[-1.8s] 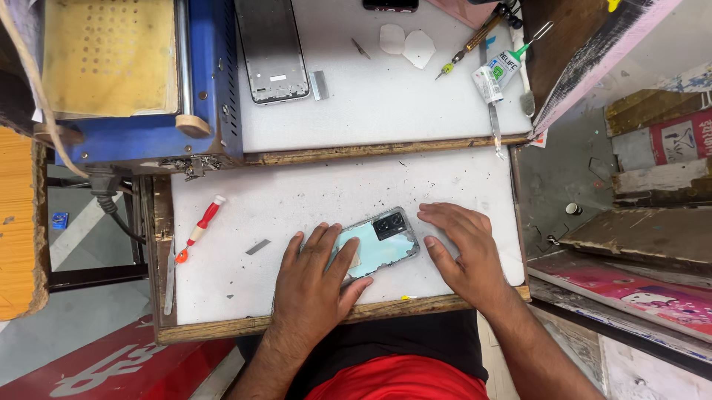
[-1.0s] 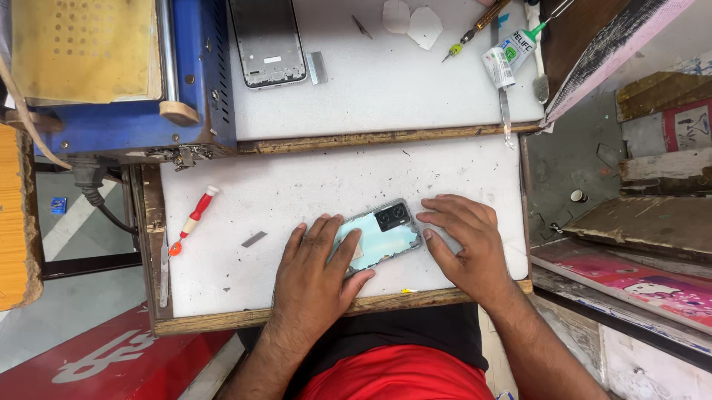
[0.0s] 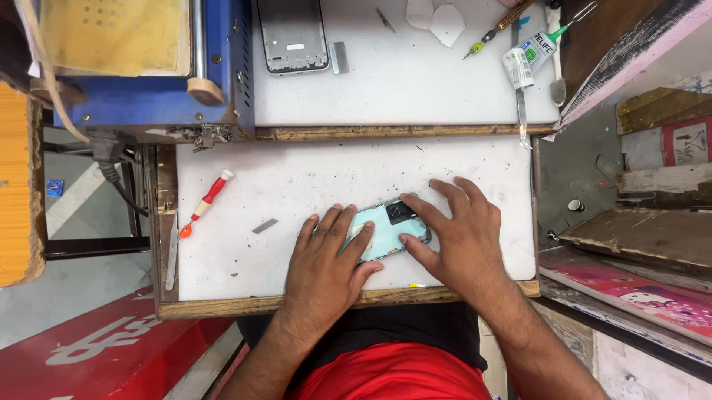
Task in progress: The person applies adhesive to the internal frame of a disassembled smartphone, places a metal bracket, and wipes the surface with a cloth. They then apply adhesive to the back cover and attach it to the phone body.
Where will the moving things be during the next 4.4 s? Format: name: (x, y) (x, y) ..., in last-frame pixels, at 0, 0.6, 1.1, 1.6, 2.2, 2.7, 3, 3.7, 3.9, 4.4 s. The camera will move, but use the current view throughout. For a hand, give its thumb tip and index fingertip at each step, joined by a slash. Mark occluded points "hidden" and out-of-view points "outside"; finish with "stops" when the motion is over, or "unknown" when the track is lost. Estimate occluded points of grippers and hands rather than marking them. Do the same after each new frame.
light blue smartphone: (385, 230) (361, 235) (356, 235) (363, 241) (355, 230) (350, 214) (329, 233) (343, 227) (344, 225) (334, 265)
red rubber band: hidden hidden hidden hidden hidden outside outside outside outside (337, 199)
left hand: (379, 268)/(369, 227) (347, 275)/(342, 241) (347, 272)/(338, 239) (363, 271)/(346, 223) (354, 256)/(350, 241) (349, 238)/(345, 211) (324, 236)/(326, 207) (337, 228)/(338, 208) (337, 228)/(332, 201) (317, 249)/(337, 222)
right hand: (406, 239)/(407, 199) (372, 263)/(375, 209) (372, 260)/(364, 211) (371, 263)/(369, 213) (351, 256)/(365, 230) (361, 225)/(353, 212) (377, 123)/(379, 123) outside outside (349, 171)/(349, 184)

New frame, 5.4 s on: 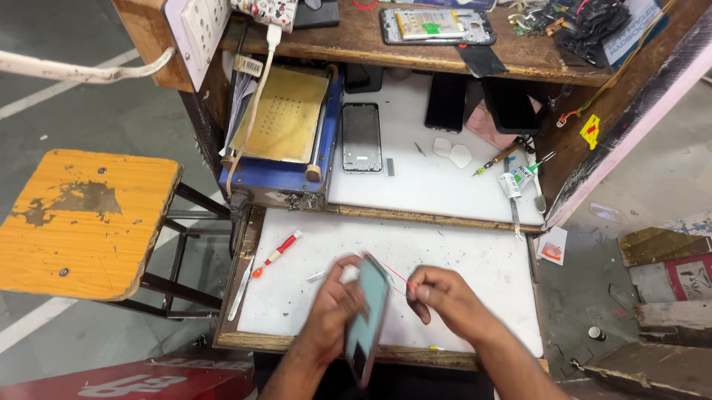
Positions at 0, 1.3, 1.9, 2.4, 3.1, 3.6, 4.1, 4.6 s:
light blue smartphone: (368, 319) (353, 267) (360, 278) (342, 276) (342, 277) (350, 275) (369, 285) (401, 277)
red rubber band: (395, 273) (347, 252) (357, 269) (338, 263) (335, 265) (336, 267) (351, 277) (393, 283)
left hand: (363, 290)/(364, 261) (359, 272)/(346, 240) (374, 280)/(372, 278) (353, 276)/(354, 260) (356, 274)/(351, 247) (369, 282)/(316, 242) (379, 307)/(340, 239) (355, 294)/(352, 279)
right hand: (414, 291)/(412, 301) (423, 324)/(433, 321) (383, 324)/(394, 299) (417, 298)/(424, 297) (375, 318)/(383, 311) (400, 293)/(406, 290) (431, 291)/(416, 272) (443, 281)/(440, 272)

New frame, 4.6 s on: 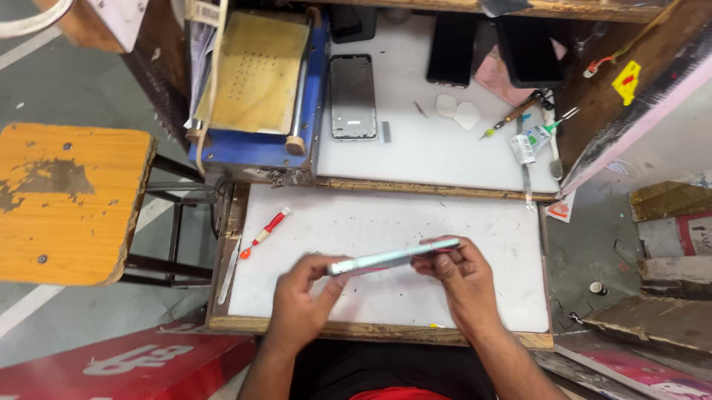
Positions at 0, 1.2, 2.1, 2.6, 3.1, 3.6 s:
light blue smartphone: (394, 257) (368, 266) (373, 280) (375, 264) (372, 276) (370, 277)
red rubber band: (384, 268) (367, 266) hidden hidden hidden (382, 296)
left hand: (345, 279)/(341, 263) (311, 290)/(318, 268) (379, 283)/(372, 265) (375, 278)/(364, 245) (348, 298)/(344, 283) (372, 286)/(358, 268)
right hand: (440, 258)/(436, 247) (394, 280)/(400, 254) (379, 282)/(378, 261) (396, 261)/(385, 237) (396, 115)/(391, 102) outside

